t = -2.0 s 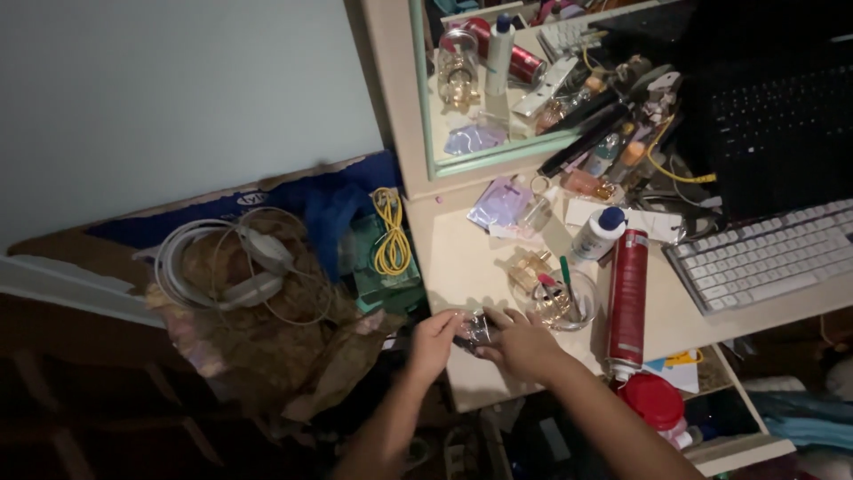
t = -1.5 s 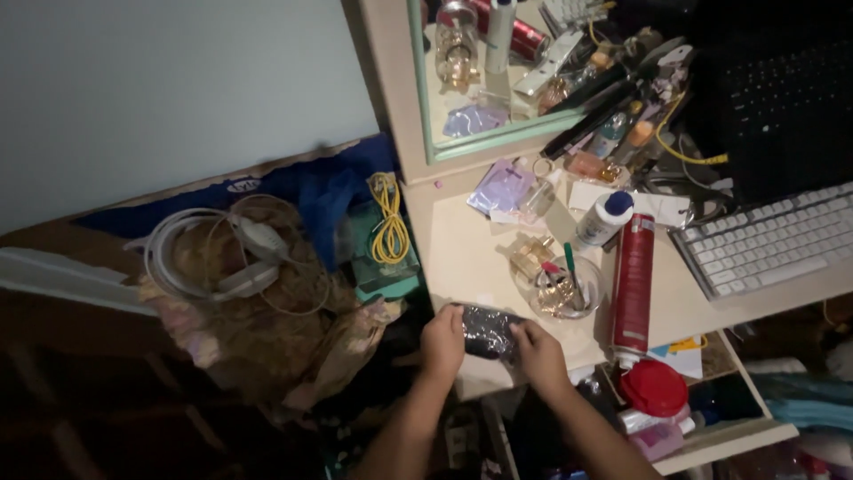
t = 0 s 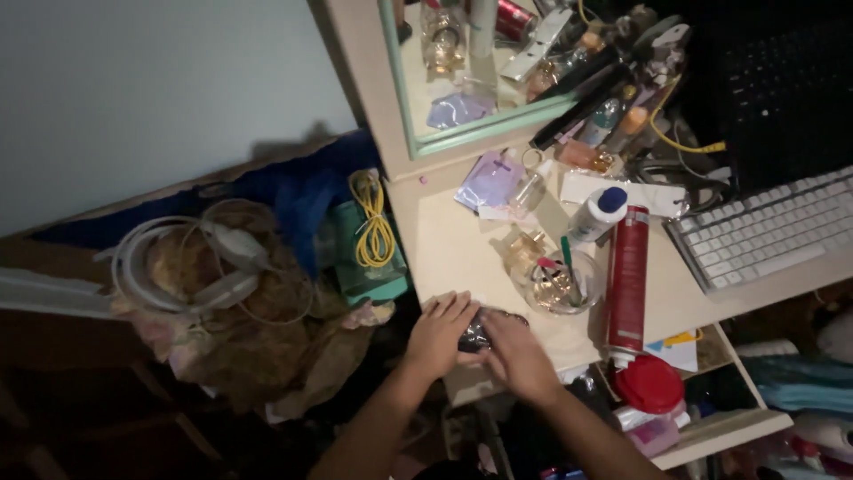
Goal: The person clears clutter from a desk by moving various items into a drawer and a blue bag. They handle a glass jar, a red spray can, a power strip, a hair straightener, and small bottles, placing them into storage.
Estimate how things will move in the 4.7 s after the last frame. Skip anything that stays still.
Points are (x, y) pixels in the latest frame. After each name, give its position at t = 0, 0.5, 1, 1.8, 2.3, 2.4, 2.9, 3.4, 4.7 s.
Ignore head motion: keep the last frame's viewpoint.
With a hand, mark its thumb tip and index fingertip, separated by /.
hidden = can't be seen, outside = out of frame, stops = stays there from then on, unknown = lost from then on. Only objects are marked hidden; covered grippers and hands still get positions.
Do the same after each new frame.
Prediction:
black item in clear plastic wrap: (477, 333) (486, 337) (503, 325) (501, 319) (517, 320) (519, 323) (508, 323) (525, 340) (516, 380)
black hair tie: hidden hidden hidden (551, 269) (548, 270) (551, 272) (547, 286) (599, 293) (580, 359)
left hand: (484, 357)/(476, 304) (482, 362)/(495, 309) (500, 353)/(482, 318) (512, 325)/(504, 309) (529, 322)/(523, 307) (530, 325)/(525, 309) (520, 322)/(514, 312) (531, 341)/(535, 333) (514, 358)/(530, 358)
right hand: (484, 353)/(482, 318) (498, 363)/(496, 310) (570, 337)/(566, 324) (564, 259)/(569, 249) (562, 297)/(550, 291) (556, 298)/(552, 292) (561, 293)/(543, 292) (620, 294)/(608, 293) (572, 425)/(577, 301)

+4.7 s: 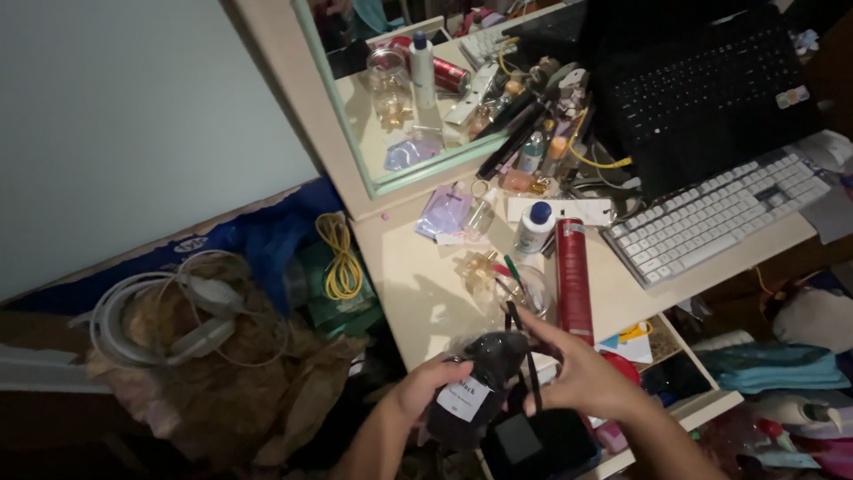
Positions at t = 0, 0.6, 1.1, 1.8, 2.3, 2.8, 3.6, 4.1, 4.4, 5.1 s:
black item in clear plastic wrap: (477, 387) (497, 392) (501, 381) (497, 365) (497, 379) (492, 333) (479, 364) (416, 336) (426, 346) (575, 417)
black hair tie: (524, 355) (492, 394) (501, 397) (478, 368) (509, 333) (478, 345) (486, 353) (417, 331) (427, 340) (550, 358)
left hand: (472, 365)/(488, 365) (488, 393)/(502, 375) (485, 399)/(501, 362) (494, 370)/(477, 347) (490, 375)/(499, 350) (482, 361)/(488, 350) (467, 348)/(474, 341) (408, 343)/(401, 332) (413, 354)/(407, 340) (552, 418)/(549, 371)
right hand: (520, 413)/(518, 305) (491, 453)/(472, 350) (482, 427)/(488, 359) (462, 429)/(479, 409) (517, 346)/(511, 345) (474, 376)/(485, 377) (507, 373)/(504, 361) (486, 383)/(481, 367) (487, 380)/(489, 350) (585, 443)/(572, 389)

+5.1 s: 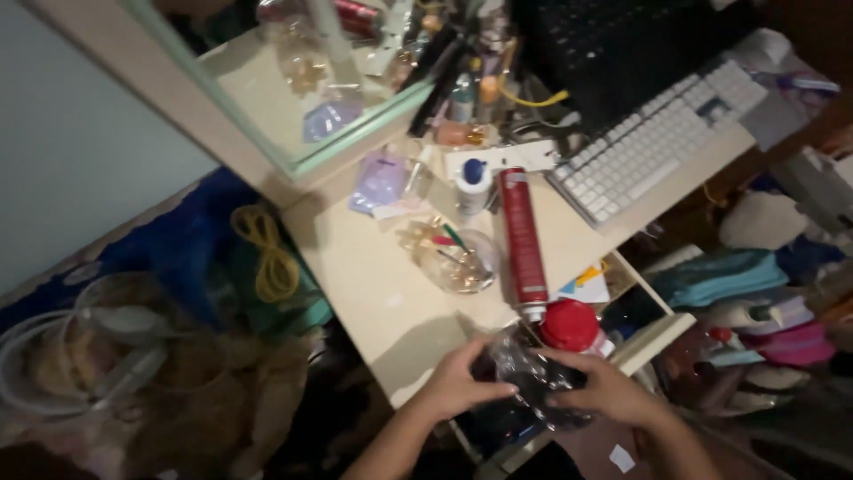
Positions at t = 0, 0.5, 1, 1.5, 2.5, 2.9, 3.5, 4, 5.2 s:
black item in clear plastic wrap: (536, 380) (603, 316) (586, 296) (576, 301) (577, 295) stops
black hair tie: (509, 319) (605, 315) (589, 294) hidden hidden hidden hidden hidden hidden
clear glass jar with small tools: (461, 260) (461, 260) (461, 260) (461, 260) (461, 260) (482, 269) (720, 327) (776, 372) (839, 363)
red spray can: (522, 240) (522, 240) (522, 240) (522, 240) (616, 278) (677, 307) outside outside outside
left hand: (511, 390)/(505, 338) (584, 335)/(572, 324) (581, 344)/(562, 321) (528, 345)/(526, 334) (474, 312)/(457, 267) (484, 303)/(480, 298) (705, 362)/(706, 353) (750, 400)/(750, 396) (783, 376)/(806, 363)
right hand: (549, 403)/(531, 350) (643, 298)/(649, 272) (624, 275)/(621, 251) (598, 309)/(592, 280) (598, 314)/(634, 263) (680, 327)/(723, 299) outside outside outside

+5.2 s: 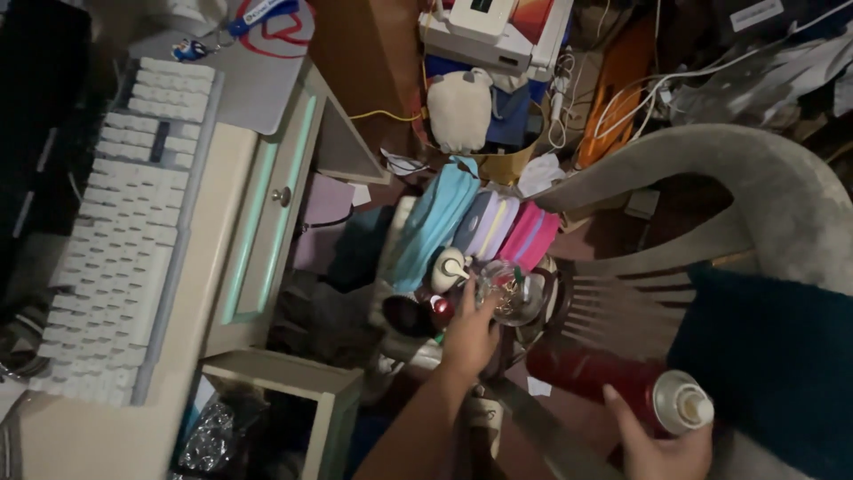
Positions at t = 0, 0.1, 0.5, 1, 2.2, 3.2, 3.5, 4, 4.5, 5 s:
clear glass jar with small tools: (508, 293) (505, 294) (503, 296) (500, 291) (491, 298) stops
red spray can: (616, 384) (614, 377) (599, 383) (619, 376) (548, 364) (404, 315) (402, 305) (415, 308) (406, 301) (412, 302)
black hairbrush: (407, 316) (407, 316) (407, 316) (407, 316) (407, 316) (399, 315) (402, 311) (408, 324) (397, 329) (399, 333)
left hand: (489, 331)/(503, 295) (488, 336)/(498, 298) (483, 338)/(498, 307) (482, 322)/(496, 323) (467, 365)/(465, 350) (413, 335)/(385, 310) (414, 351)/(410, 321) (435, 364)/(404, 328) (417, 358)/(397, 330) (415, 361)/(394, 338)
right hand: (607, 391)/(681, 391) (602, 383)/(678, 379) (595, 386)/(652, 380) (628, 380)/(710, 388) (552, 377)/(617, 382) (395, 326)/(417, 286) (402, 326)/(409, 282) (416, 326)/(421, 290) (401, 318)/(403, 278) (400, 323)/(413, 282)

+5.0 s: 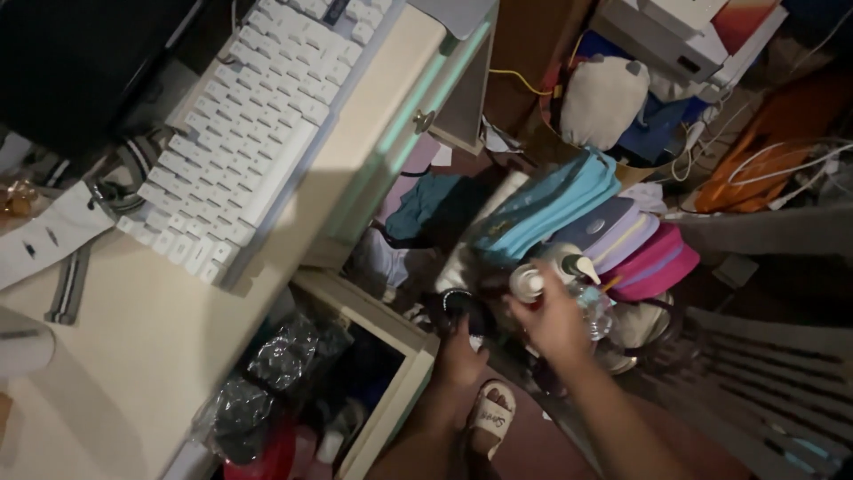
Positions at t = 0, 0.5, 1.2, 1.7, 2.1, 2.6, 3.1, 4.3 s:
white bottle with blue cap: (23, 349) (23, 349) (23, 349) (17, 307) (43, 327) (355, 393) (367, 398) (363, 402)
left hand: (484, 348)/(465, 315) (489, 342)/(478, 315) outside outside outside outside (280, 473)/(282, 433) outside
right hand: (505, 304)/(533, 266) (539, 315)/(580, 273) (309, 425)/(318, 380) outside outside (304, 404)/(350, 368) (333, 372)/(382, 340) outside/(87, 479)

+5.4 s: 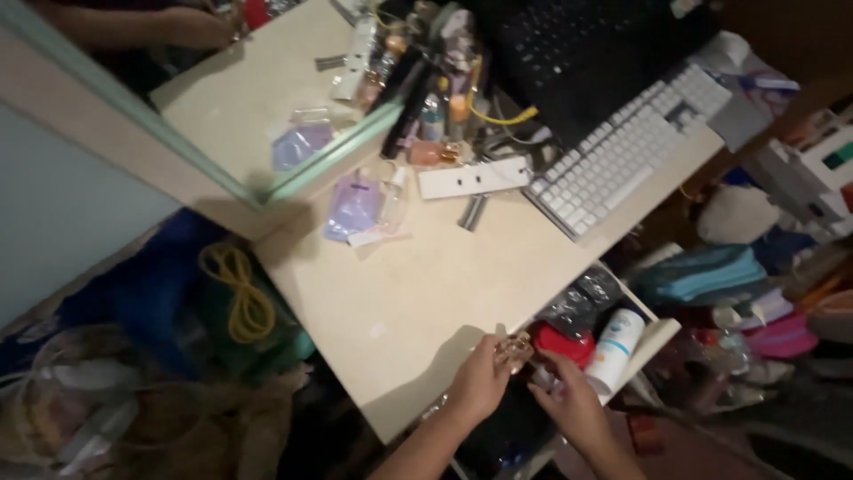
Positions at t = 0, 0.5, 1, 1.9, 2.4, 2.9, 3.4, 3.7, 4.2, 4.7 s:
white packaged wrist lanyard: (473, 179) (473, 179) (473, 179) (458, 182) (430, 231) (437, 301) (430, 308) (464, 335) (566, 346) (535, 368)
gray striped strap: (473, 211) (473, 211) (473, 211) (514, 156) (490, 199) (474, 266) (489, 283) (507, 286) (507, 286) (510, 298)
left hand: (510, 363)/(506, 350) (520, 357)/(515, 358) (533, 359)/(521, 351) (467, 346)/(470, 337) (444, 289)/(442, 283) (442, 284)/(441, 270) (441, 286)/(442, 286) (477, 321)/(469, 323) (540, 365)/(532, 330) (475, 309)/(436, 281)
right hand: (531, 388)/(542, 352) (572, 382)/(565, 366) (580, 379)/(569, 368) (473, 193)/(490, 148) (455, 236)/(460, 226) (486, 285)/(487, 271) (512, 276)/(500, 246) (534, 287)/(519, 276) (596, 340)/(600, 331) (537, 294)/(540, 268)

